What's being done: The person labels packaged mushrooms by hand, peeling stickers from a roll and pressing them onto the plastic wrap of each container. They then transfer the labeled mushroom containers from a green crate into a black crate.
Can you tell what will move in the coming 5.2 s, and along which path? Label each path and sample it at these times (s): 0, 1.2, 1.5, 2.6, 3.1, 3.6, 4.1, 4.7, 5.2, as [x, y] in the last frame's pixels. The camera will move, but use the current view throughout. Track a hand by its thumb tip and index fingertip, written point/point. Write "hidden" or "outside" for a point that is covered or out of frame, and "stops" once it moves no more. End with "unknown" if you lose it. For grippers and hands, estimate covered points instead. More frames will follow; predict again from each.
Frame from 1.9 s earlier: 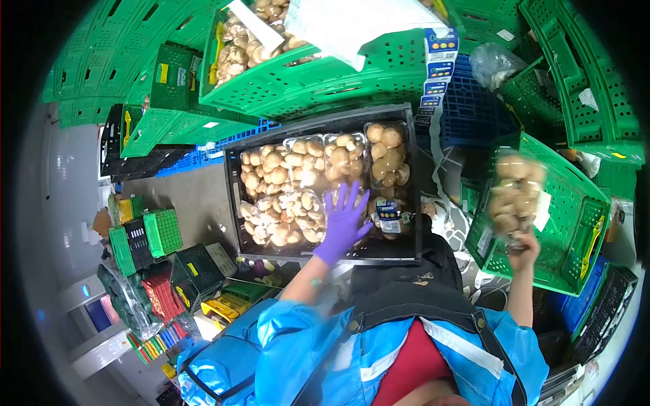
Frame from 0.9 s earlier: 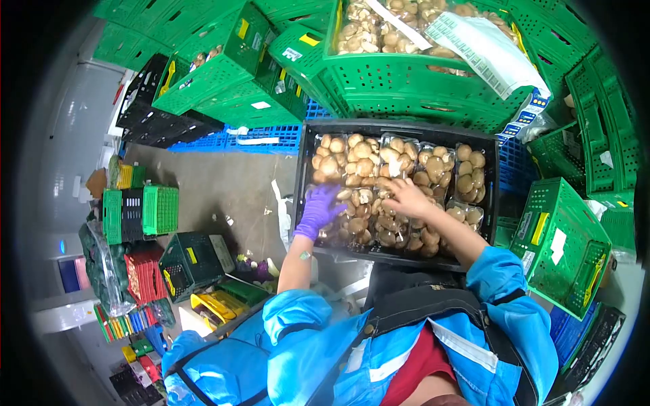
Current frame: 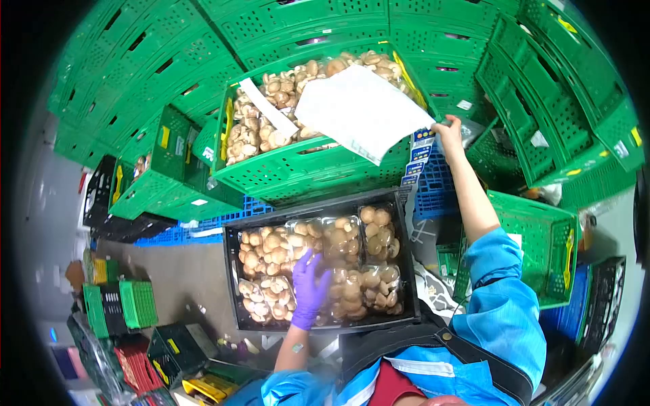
strip of blue and white labels: [419, 152] [346, 359] [290, 377] [276, 331] [255, 321] [275, 345] [268, 334] [274, 313] [271, 318]
blue and white sticker: hidden hidden hidden [266, 323] [248, 317] [256, 299] [249, 308] stops
blue and white sticker: hidden hidden hidden hidden hidden [252, 339] [245, 331] [252, 271] [265, 255]
left hand: [328, 272]/[317, 256] [322, 373]/[328, 364] [216, 378]/[215, 377] [249, 340]/[251, 333] [233, 328]/[220, 315] [249, 352]/[250, 350] [245, 346]/[245, 346] [250, 318]/[253, 315] [249, 325]/[253, 320]
right hand: [432, 127]/[448, 116] [386, 309]/[394, 304] [351, 339]/[355, 332] [236, 262]/[232, 250] [231, 322]/[235, 316] [242, 296]/[243, 293] [230, 307]/[230, 296] [249, 273]/[253, 270] [268, 258]/[262, 242]

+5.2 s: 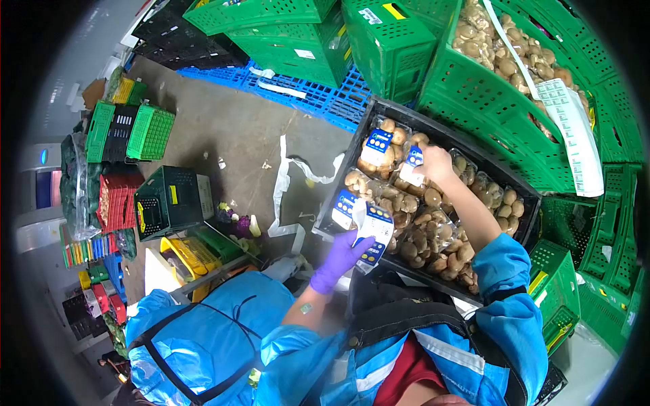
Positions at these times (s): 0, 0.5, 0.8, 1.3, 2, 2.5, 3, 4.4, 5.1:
strip of blue and white labels: [373, 235] [383, 253] [390, 292] [372, 289] [381, 268] [387, 263] [415, 265] [416, 291] [400, 300]
blue and white sticker: [376, 225] [396, 244] [400, 274] [377, 225] stops
blue and white sticker: hidden hidden hidden [378, 273] [391, 255] [395, 249] [426, 236] [450, 182] [450, 182]
blue and white sticker: hidden hidden hidden hidden hidden hidden hidden [421, 283] [419, 240]
left hand: [373, 242]/[376, 236] [384, 256]/[376, 232] [390, 285]/[390, 277] [372, 300]/[371, 291] [376, 281]/[375, 272] [383, 278]/[381, 267] [428, 258]/[427, 248] [421, 294]/[422, 275] [395, 310]/[391, 302]
right hand: [417, 170]/[419, 149] [397, 242]/[403, 237] [405, 269]/[412, 264] [381, 236]/[378, 204] [385, 252]/[378, 240] [406, 222]/[398, 219] [444, 236]/[449, 231] [420, 293]/[432, 287] [424, 240]/[427, 229]

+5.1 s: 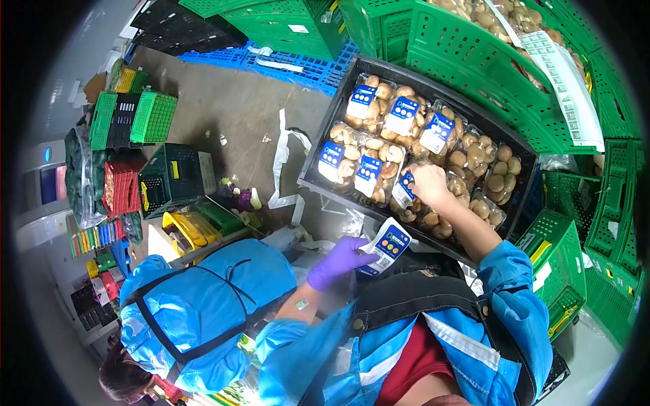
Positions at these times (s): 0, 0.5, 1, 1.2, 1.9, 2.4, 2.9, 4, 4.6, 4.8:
strip of blue and white labels: [384, 249] [390, 226] [410, 248] [404, 242] [435, 209] [428, 228] [430, 216] [462, 242] [446, 250] [447, 249]
blue and white sticker: [390, 243] [392, 221] [413, 244] [406, 239] [436, 203] [478, 157] [466, 157] stops
blue and white sticker: hidden hidden hidden hidden hidden [437, 217] [438, 202] [487, 221] [519, 180] [506, 176]
left hand: [378, 258]/[375, 252] [381, 239]/[382, 230] [401, 255]/[398, 244] [396, 251]/[396, 242] [439, 204]/[439, 187] [434, 223]/[429, 217] [438, 207]/[436, 202] [463, 251]/[463, 235] [450, 245]/[444, 241] [447, 241]/[441, 240]
right hand: [410, 188]/[413, 177] [410, 194]/[408, 182] [400, 199]/[403, 194] [407, 211]/[403, 201] [450, 197]/[456, 195] [483, 155]/[490, 145] [468, 166]/[472, 140] [501, 215]/[505, 214] [523, 187]/[529, 169] [509, 186]/[513, 160]

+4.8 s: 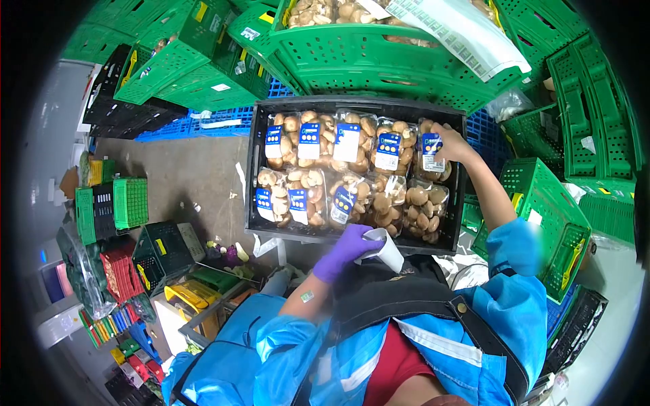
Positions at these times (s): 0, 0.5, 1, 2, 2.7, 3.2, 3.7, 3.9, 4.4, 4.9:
strip of blue and white labels: [384, 249] [383, 244] [376, 213] [353, 250] hidden hidden hidden hidden hidden hidden
blue and white sticker: hidden hidden hidden [469, 255] [420, 228] [374, 222] [375, 227] [377, 221] [370, 215] [371, 223]
left hand: [380, 242]/[377, 242] [379, 235]/[381, 230] [381, 215]/[373, 196] [339, 264]/[331, 258] [319, 268]/[310, 256] [324, 280]/[313, 269] [354, 214]/[367, 191] [345, 210]/[361, 181] [344, 198]/[351, 179] [357, 185]/[359, 174]
right hand: [436, 160]/[432, 133] [438, 165]/[436, 128] [407, 239]/[408, 202] [467, 261]/[477, 248] [419, 237]/[433, 215] [378, 230]/[375, 208] [380, 232]/[376, 209] [378, 226]/[381, 202] [376, 220]/[371, 199] [370, 219]/[363, 209]

